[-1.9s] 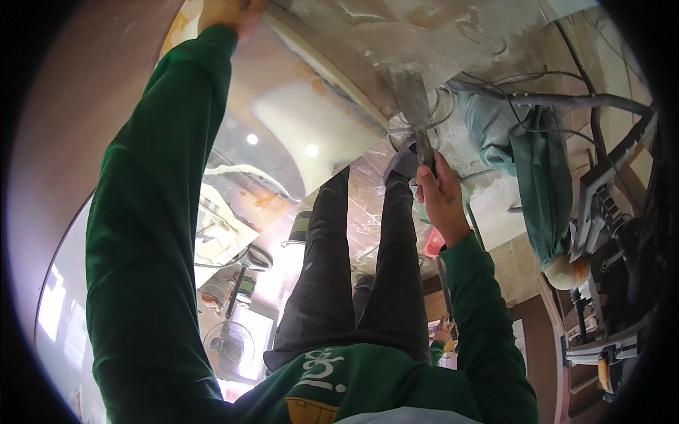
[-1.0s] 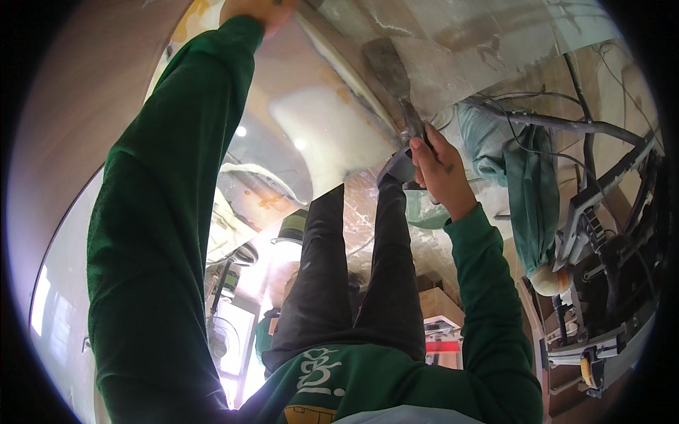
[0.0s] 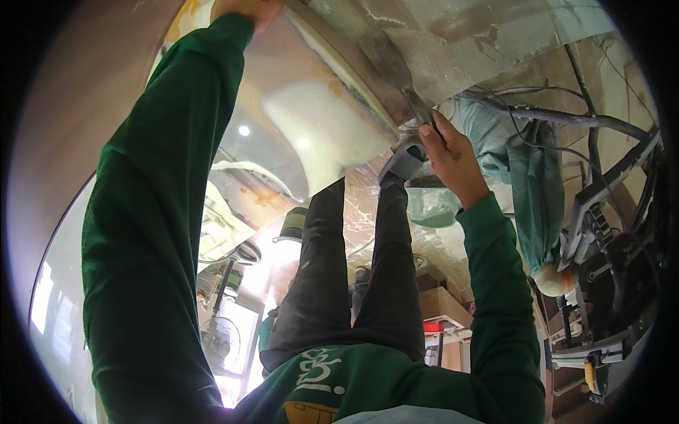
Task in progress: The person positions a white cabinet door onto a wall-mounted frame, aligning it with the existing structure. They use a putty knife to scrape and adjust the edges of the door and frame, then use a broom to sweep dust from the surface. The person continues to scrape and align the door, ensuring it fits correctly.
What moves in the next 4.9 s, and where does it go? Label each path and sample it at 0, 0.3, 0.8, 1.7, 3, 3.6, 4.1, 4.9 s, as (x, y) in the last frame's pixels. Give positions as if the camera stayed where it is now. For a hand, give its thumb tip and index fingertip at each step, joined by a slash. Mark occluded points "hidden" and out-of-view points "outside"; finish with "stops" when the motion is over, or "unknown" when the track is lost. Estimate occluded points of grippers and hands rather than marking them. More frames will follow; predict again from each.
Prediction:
putty knife with cream handle: (410, 96) (404, 90) (399, 85) (392, 88) (358, 49) (374, 61) (358, 39) (360, 41)
right hand: (424, 128)/(423, 117) (416, 124)/(420, 114) (412, 112)/(416, 106) (403, 115)/(413, 120) (362, 62)/(378, 69) (384, 84)/(396, 96) (357, 48)/(370, 59) (351, 43)/(365, 53)

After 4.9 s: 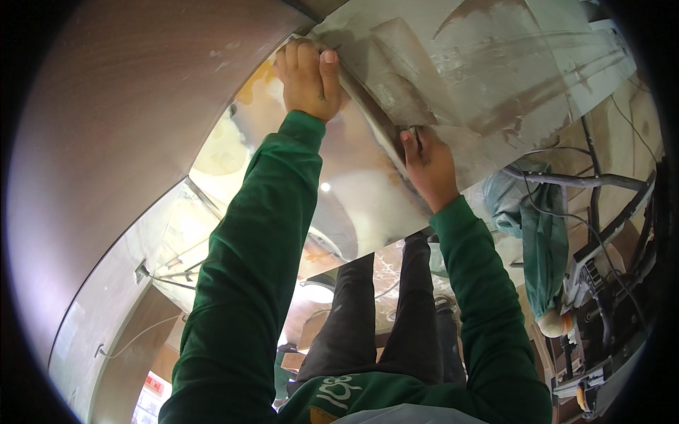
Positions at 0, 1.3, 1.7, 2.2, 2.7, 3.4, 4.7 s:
putty knife with cream handle: (412, 131) (447, 134) (456, 147) (491, 236) (471, 277) (454, 301) (453, 302)
flat rusty scraper blade: hidden hidden hidden hidden (425, 211) hidden (413, 112)
left hand: (334, 55)/(326, 52) (341, 63)/(337, 44) (343, 61)/(338, 37) (334, 56)/(328, 35) (418, 204)/(418, 200) (344, 309)/(344, 302) (391, 105)/(382, 100)
right hand: (405, 134)/(414, 141) (468, 150)/(475, 172) (476, 166)/(492, 181) (476, 272)/(474, 280) (449, 305)/(450, 312) (436, 321)/(433, 326) (435, 318)/(437, 322)

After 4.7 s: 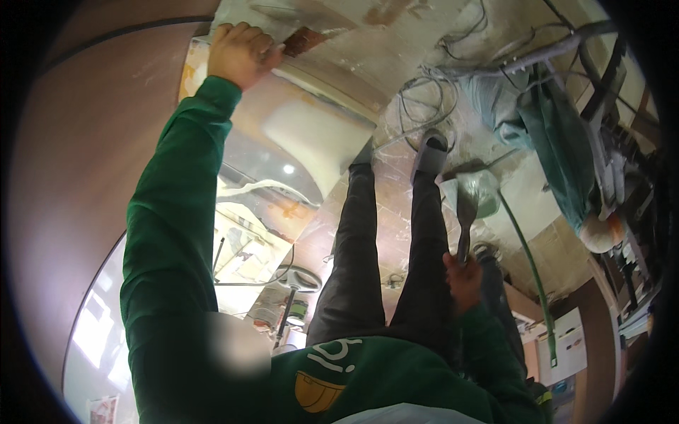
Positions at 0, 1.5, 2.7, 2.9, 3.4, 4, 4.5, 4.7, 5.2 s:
putty knife with cream handle: (465, 231) (311, 52) (309, 41) (310, 46) (378, 100) (436, 233) (443, 233) stops
flat rusty scraper blade: (301, 41) (281, 61) hidden hidden (338, 273) (331, 37) (310, 41) (295, 45) (289, 39)
left hand: (276, 46)/(267, 46) (293, 51)/(274, 65) (335, 277)/(339, 266) (332, 282)/(334, 276) (330, 284)/(343, 270) (303, 25)/(304, 25) (277, 32)/(278, 36) (258, 35)/(261, 42) (248, 31)/(245, 39)
right hand: (447, 256)/(454, 261) (312, 56)/(325, 67) (313, 37)/(322, 52) (314, 47)/(328, 60) (416, 134)/(423, 145) (437, 258)/(436, 264) stops

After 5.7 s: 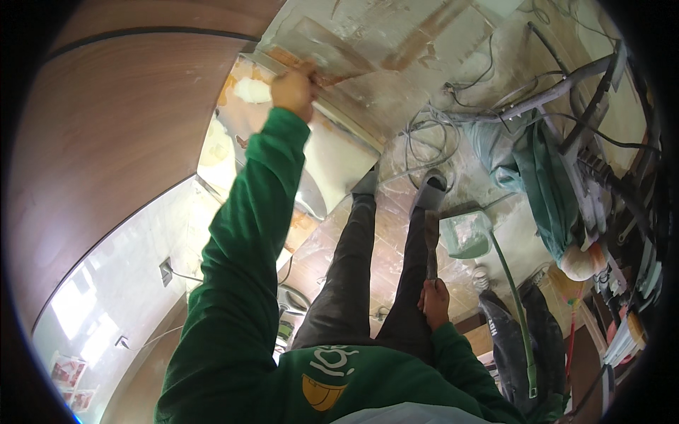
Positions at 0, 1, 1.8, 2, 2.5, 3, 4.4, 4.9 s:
putty knife with cream handle: (432, 257) (387, 119) (363, 106) stops
flat rusty scraper blade: (330, 78) (288, 166) (300, 222) hidden hidden hidden hidden hidden
left hand: (312, 65)/(311, 73) (288, 185)/(294, 195) (292, 220)/(290, 228) (331, 260)/(337, 236) (280, 275)/(258, 274) (272, 304)/(306, 290) unknown
right hand: (427, 280)/(425, 286) (398, 150)/(407, 139) (386, 160)/(402, 172) (369, 271)/(371, 258) (460, 363)/(445, 364) (617, 352)/(614, 346) unknown

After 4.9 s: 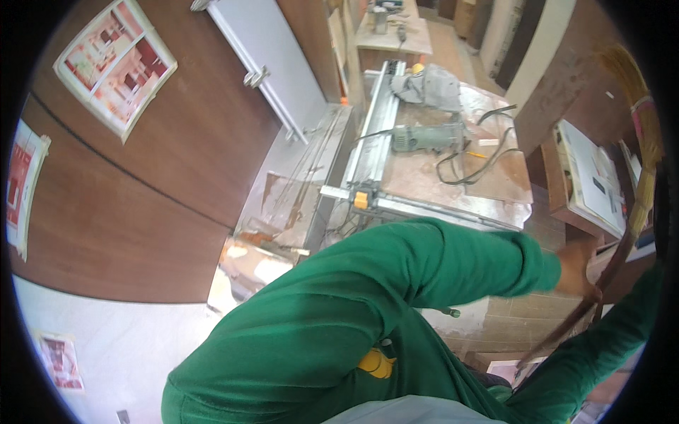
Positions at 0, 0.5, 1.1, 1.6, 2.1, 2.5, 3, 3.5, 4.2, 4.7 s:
yellow straw broom with wooden handle: (640, 207) (470, 102) (290, 216) (264, 234) (260, 235) (265, 235) (264, 233) (283, 224) (321, 206) (333, 188)
left hand: (594, 286)/(588, 251) (482, 205)/(474, 196) (310, 274)/(315, 277) (257, 309)/(264, 322) (249, 323)/(248, 331) (243, 336)/(247, 319) (228, 311)/(224, 320) (240, 318)/(238, 330) (230, 312)/(232, 324) (201, 297)/(222, 304)

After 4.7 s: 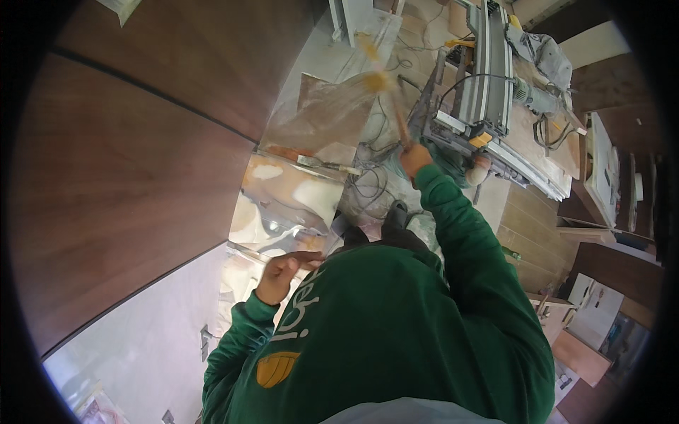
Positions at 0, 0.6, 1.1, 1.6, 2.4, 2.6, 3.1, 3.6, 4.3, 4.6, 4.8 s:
yellow straw broom with wooden handle: (393, 101) (346, 155) (332, 136) (321, 97) (375, 54) (349, 78) (332, 70) (313, 62) (391, 35) (342, 56) (315, 81)
left hand: (294, 259)/(315, 258) (141, 116)/(148, 73) (186, 16)/outside (185, 19)/outside (199, 15)/outside (200, 15)/outside (201, 13)/outside (199, 16)/outside stops
right hand: (399, 156)/(404, 152) (396, 196)/(399, 200) (401, 169)/(398, 175) (353, 121)/(356, 127) (467, 70)/(465, 69) (443, 46)/(431, 40) (357, 25)/(359, 24) outside outside (420, 4)/outside (379, 24)/(361, 22)

